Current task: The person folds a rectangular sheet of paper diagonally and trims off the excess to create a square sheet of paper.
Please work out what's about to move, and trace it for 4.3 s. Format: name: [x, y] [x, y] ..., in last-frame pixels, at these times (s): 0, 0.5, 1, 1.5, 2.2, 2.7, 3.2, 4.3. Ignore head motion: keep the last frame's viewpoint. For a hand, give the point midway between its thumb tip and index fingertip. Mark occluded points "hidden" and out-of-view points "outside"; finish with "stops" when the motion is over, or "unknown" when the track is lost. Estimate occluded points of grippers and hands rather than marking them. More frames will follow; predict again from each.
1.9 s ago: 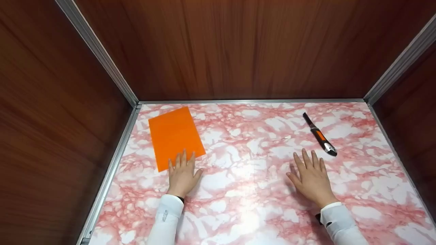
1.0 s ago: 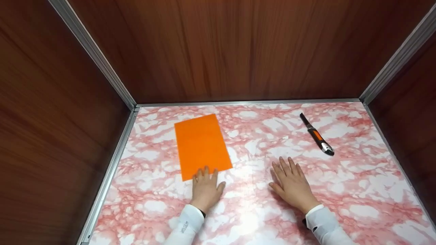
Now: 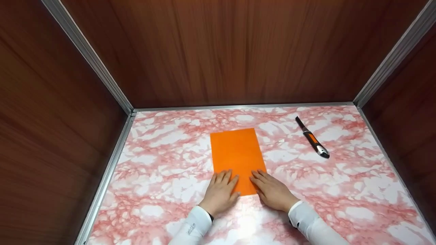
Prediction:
orange sheet of paper: [238, 162] [241, 172] [245, 175] [245, 175] [245, 176] [244, 174] [244, 170] [239, 164]
left hand: [243, 182] [240, 184] [251, 188] [247, 189] [246, 186] [242, 184] [241, 181] [236, 165]
right hand: [256, 182] [270, 182] [265, 191] [267, 193] [267, 192] [269, 185] [282, 176] [282, 170]

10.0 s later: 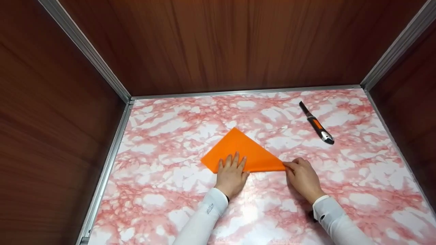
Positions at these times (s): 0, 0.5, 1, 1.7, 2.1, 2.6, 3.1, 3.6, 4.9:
right hand: [287, 163] [286, 163] [259, 170] [255, 175] stops

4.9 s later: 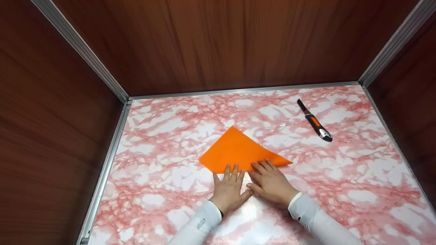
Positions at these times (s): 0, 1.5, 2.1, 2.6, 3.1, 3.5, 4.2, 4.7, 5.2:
right hand: [251, 176] [267, 174] [280, 173] [290, 172] [298, 170] [290, 167] [271, 173] [271, 173] [274, 177]

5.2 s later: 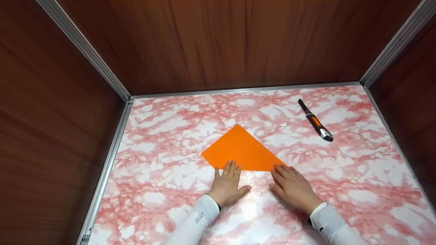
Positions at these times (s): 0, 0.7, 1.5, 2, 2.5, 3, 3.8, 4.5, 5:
orange sheet of paper: [242, 151] [244, 150] [252, 157] [253, 158] [253, 158] [253, 158] [254, 158] [261, 150] [259, 137]
left hand: [249, 174] [251, 173] [252, 169] [252, 169] [245, 163] [225, 141] [228, 152] [231, 145] [230, 133]
right hand: [274, 176] [289, 177] [290, 168] [273, 160] [270, 160] [270, 160] [271, 161] [278, 138] [278, 131]

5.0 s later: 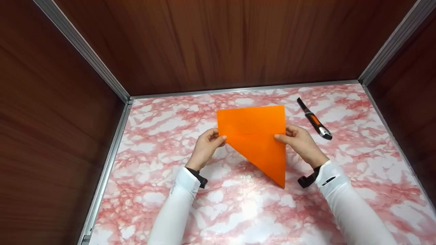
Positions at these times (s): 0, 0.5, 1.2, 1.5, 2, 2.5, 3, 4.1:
orange sheet of paper: [258, 136] [257, 135] [256, 140] [259, 143] [264, 151] [264, 156] [261, 157] [255, 151]

